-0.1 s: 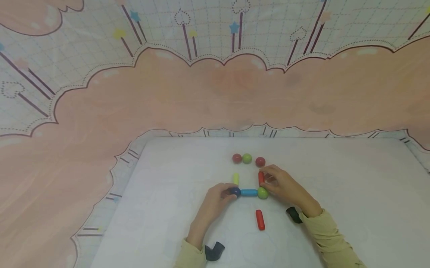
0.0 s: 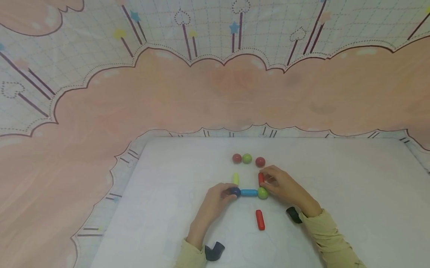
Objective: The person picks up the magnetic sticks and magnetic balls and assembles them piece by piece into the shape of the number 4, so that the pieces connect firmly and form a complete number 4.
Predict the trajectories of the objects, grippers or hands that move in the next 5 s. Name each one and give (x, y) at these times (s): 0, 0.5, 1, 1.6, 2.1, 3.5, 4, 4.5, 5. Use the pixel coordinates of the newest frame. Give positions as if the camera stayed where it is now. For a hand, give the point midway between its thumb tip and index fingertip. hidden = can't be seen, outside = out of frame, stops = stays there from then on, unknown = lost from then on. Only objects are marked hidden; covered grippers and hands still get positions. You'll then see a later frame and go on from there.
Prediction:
right hand: (255, 180) (255, 181) (255, 179) (255, 171) (255, 168) (254, 162) stops

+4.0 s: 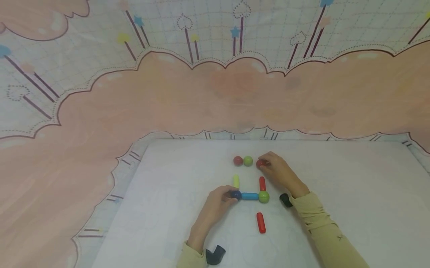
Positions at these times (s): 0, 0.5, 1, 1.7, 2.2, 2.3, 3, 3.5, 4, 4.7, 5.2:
red magnetic ball: (261, 164) (261, 164) (261, 164) (255, 163) (248, 164) (246, 165) (239, 169) (238, 169) (237, 169) stops
right hand: (254, 164) (254, 163) (254, 163) (248, 164) (240, 165) (239, 166) (232, 170) (230, 171) (229, 170) (229, 172) (232, 168)

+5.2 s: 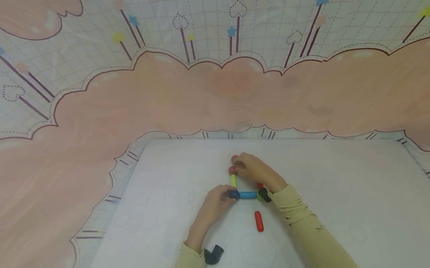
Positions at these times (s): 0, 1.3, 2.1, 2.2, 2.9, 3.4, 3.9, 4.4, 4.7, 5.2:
green magnetic ball: hidden (246, 160) (247, 160) (247, 160) (249, 161) (254, 161) (255, 161) (257, 163) (258, 164) (260, 167)
left hand: (231, 194) (238, 194) (249, 193) (250, 194) (254, 194) (257, 194) stops
right hand: (230, 167) (238, 160) (240, 160) (240, 160) (243, 160) (248, 160) (250, 160) (252, 161) (253, 162) (254, 165)

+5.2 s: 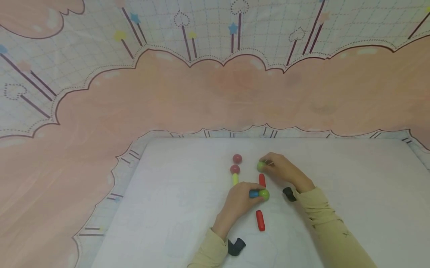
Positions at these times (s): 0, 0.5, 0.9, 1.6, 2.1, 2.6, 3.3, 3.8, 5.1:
right hand: (256, 165) (255, 168) (254, 168) (253, 168) (253, 168) (256, 174) (260, 184) (261, 191) (258, 213)

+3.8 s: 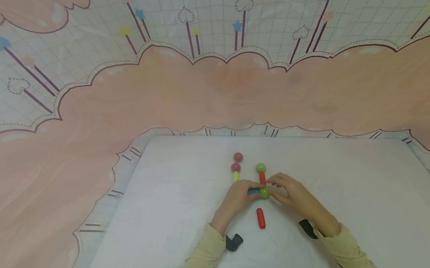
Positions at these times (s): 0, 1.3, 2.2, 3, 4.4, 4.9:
red magnetic stick: (261, 218) (261, 218) (261, 218) (262, 217) (266, 207) (266, 207)
right hand: (262, 189) (259, 211) (256, 219) (257, 218) (262, 208) (262, 208)

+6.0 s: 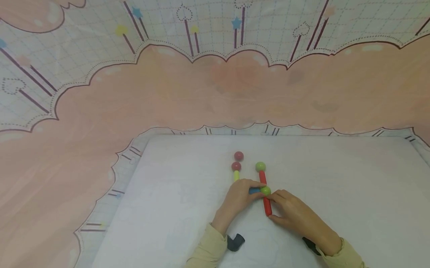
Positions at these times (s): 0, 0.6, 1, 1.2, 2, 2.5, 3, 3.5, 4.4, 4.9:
right hand: (263, 206) (263, 203) (265, 193) (264, 189) (256, 176) (252, 167) (246, 161) (241, 159) (234, 156) (233, 158)

